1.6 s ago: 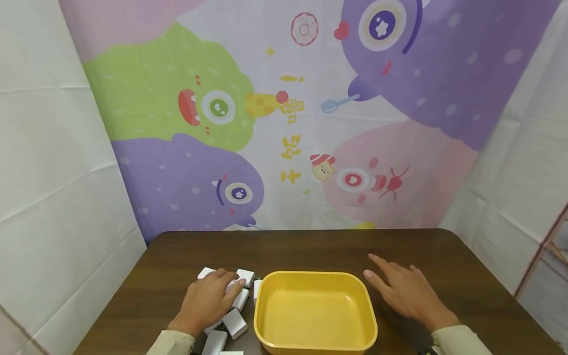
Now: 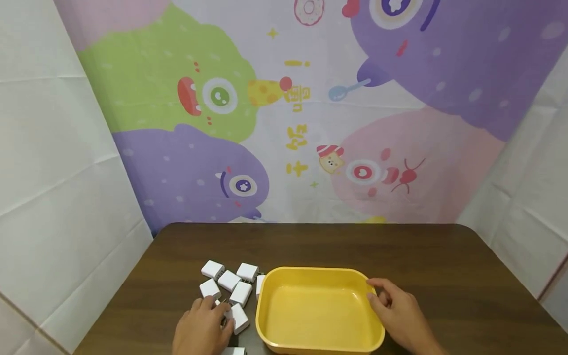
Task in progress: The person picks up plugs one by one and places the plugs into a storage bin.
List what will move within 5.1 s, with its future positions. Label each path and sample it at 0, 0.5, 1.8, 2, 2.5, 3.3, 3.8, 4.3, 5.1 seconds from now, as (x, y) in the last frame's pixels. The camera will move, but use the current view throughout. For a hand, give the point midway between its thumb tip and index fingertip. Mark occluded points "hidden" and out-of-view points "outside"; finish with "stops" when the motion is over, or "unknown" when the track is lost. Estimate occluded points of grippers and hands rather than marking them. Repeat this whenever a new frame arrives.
white charger plug: (238, 318) (238, 315) (238, 302) (244, 298) (268, 293) (313, 314) (334, 319) (334, 326) (332, 324)
left hand: (231, 309) (240, 310) (241, 298) (245, 291) (268, 288) (309, 310) (330, 314) (328, 310) (263, 305)

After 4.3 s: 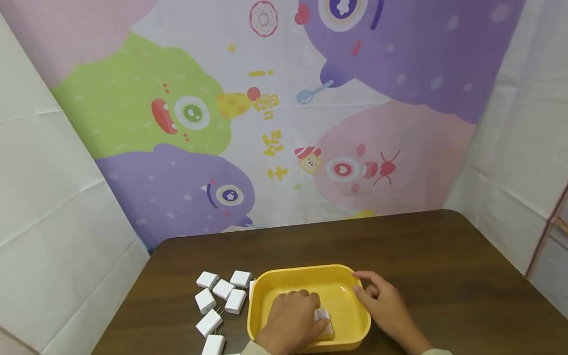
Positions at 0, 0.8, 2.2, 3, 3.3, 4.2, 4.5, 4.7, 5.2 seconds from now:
white charger plug: (213, 346) hidden (218, 340) (212, 342) (213, 341) (212, 323) (217, 323) (223, 319) (260, 306)
left hand: (315, 308) (251, 310) (224, 330) (215, 330) (216, 328) (212, 314) (218, 314) (222, 309) (257, 299)

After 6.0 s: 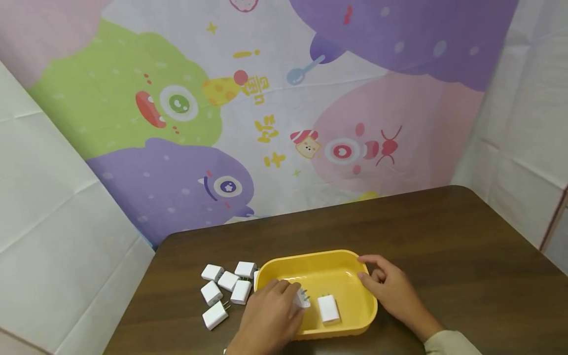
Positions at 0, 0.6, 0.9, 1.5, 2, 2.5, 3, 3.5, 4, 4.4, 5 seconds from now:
white charger plug: (301, 300) (309, 297) (313, 296) (317, 289) (324, 287) hidden hidden hidden (321, 281) stops
left hand: (297, 292) (301, 292) (305, 290) (307, 284) (316, 279) (316, 280) (323, 278) (323, 275) (312, 274) (291, 266) (254, 284)

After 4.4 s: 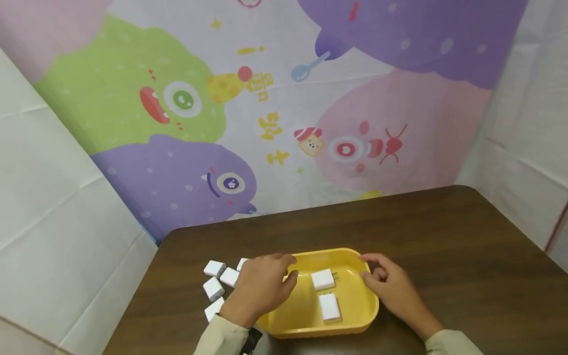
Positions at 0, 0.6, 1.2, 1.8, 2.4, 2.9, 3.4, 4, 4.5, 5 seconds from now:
left hand: (293, 263) (256, 281) (236, 304) (237, 303) (228, 294) (225, 296) (223, 301) (219, 304) (216, 301) (219, 292)

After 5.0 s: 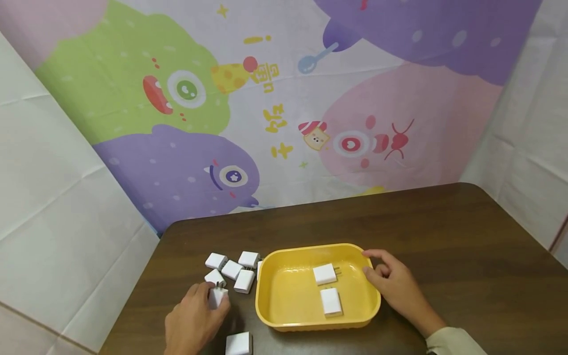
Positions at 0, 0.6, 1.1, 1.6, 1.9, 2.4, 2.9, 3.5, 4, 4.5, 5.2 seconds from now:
white charger plug: (217, 297) (223, 289) (230, 284) (246, 281) (257, 283) (287, 278) (302, 277) (302, 278) (305, 272) stops
left hand: (221, 286) (225, 280) (232, 275) (247, 272) (259, 272) (286, 269) (299, 272) (293, 276) (295, 270) stops

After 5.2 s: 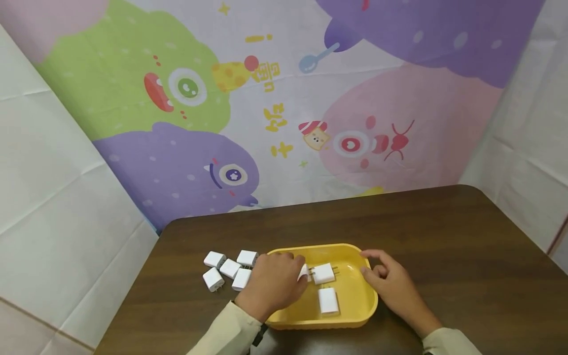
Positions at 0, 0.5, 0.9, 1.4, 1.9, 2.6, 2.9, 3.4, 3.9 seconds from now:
left hand: (296, 269) (291, 261) (279, 268) (257, 284) (236, 285) (226, 277) (220, 275) (217, 269) (217, 274)

